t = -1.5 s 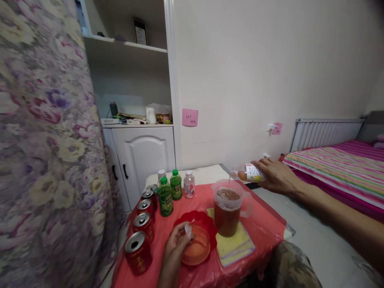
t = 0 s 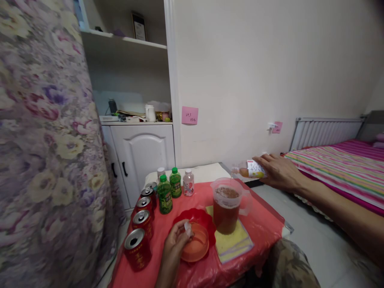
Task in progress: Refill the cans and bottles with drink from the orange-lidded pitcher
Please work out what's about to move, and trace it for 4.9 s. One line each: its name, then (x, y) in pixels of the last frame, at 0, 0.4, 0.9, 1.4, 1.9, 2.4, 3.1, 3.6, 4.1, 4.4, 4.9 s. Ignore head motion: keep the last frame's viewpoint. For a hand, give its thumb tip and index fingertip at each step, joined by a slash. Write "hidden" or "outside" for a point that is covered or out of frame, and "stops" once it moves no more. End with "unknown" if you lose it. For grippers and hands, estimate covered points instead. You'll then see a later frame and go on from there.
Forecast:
clear plastic bottle with white and yellow label: (253, 169) (251, 169) (252, 168) (254, 166) (253, 166) (254, 166) (253, 165) (250, 165) (246, 165) (241, 166) (237, 167)
right hand: (264, 174)/(255, 163) (261, 174)/(253, 163) (262, 172)/(253, 161) (265, 169)/(254, 158) (266, 168)/(255, 158) (267, 168)/(255, 157) (266, 167)/(253, 157) (263, 165)/(250, 157) (257, 163)/(243, 158) (252, 162)/(237, 159) (245, 160)/(232, 161)

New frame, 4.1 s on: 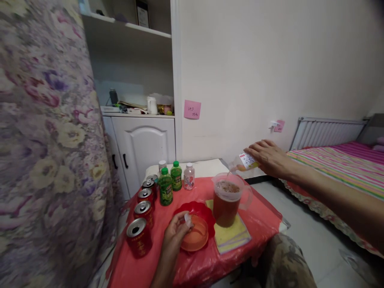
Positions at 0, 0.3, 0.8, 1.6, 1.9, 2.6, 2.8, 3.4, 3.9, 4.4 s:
clear plastic bottle with white and yellow label: (248, 161) (243, 161) (239, 162) (238, 162) (241, 165) (247, 167) (248, 167) (253, 167) (254, 169) (231, 242)
white bottle cap: (188, 218) (188, 219) (188, 219) (189, 218) (190, 218) (192, 218) (192, 219) (192, 220) (192, 219) (196, 220)
left hand: (190, 221)/(187, 214) (191, 220)/(188, 214) (191, 220)/(189, 214) (192, 220)/(189, 213) (192, 220)/(190, 214) (194, 221)/(192, 214) (195, 221)/(192, 215) (195, 220)/(192, 214) (194, 220)/(192, 213) (195, 220)/(197, 213)
right hand: (259, 159)/(245, 153) (254, 157)/(239, 154) (248, 156)/(235, 156) (243, 159)/(234, 158) (247, 163)/(234, 160) (254, 164)/(240, 159) (256, 164)/(242, 159) (260, 164)/(247, 160) (260, 172)/(252, 160) (234, 265)/(226, 225)

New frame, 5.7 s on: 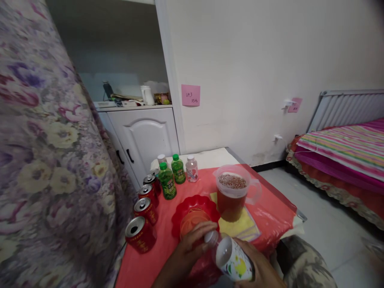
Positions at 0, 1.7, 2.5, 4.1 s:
clear plastic bottle with white and yellow label: (233, 259) (220, 270) (180, 210) hidden
white bottle cap: (210, 238) (203, 234) (184, 177) (178, 169)
left hand: (211, 246)/(217, 227) (208, 240)/(209, 226) (179, 221)/(181, 214) (176, 223)/(175, 214)
right hand: outside/(229, 241) outside/(214, 248) (183, 217)/(188, 198) unknown

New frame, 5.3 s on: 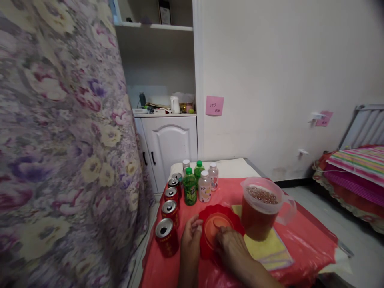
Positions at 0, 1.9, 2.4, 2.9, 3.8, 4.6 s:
left hand: (200, 224)/(197, 217) (211, 241)/(217, 230) (216, 242)/(220, 238) (197, 229)/(200, 222) (209, 234)/(213, 227) (206, 232)/(212, 228)

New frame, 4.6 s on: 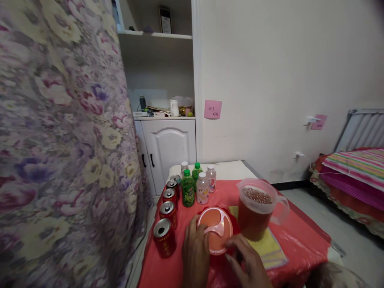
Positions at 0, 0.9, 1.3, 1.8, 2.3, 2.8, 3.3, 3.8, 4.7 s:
orange pitcher lid: (215, 230) (216, 229) (221, 233) (237, 213) (258, 186) (258, 187) (259, 189) stops
left hand: (203, 232)/(209, 229) (201, 225)/(202, 216) (191, 221)/(195, 218) (198, 221)/(201, 221) (205, 224)/(207, 225) (207, 226)/(209, 227) (208, 227)/(211, 227) (209, 228)/(212, 228) (212, 234)/(214, 233)
right hand: (228, 257)/(224, 253) (220, 232)/(215, 229) (217, 228)/(220, 231) (237, 207)/(235, 209) (258, 183)/(255, 182) (257, 184)/(254, 186) (256, 186)/(256, 190) (256, 188)/(256, 191) (266, 189)/(260, 185)

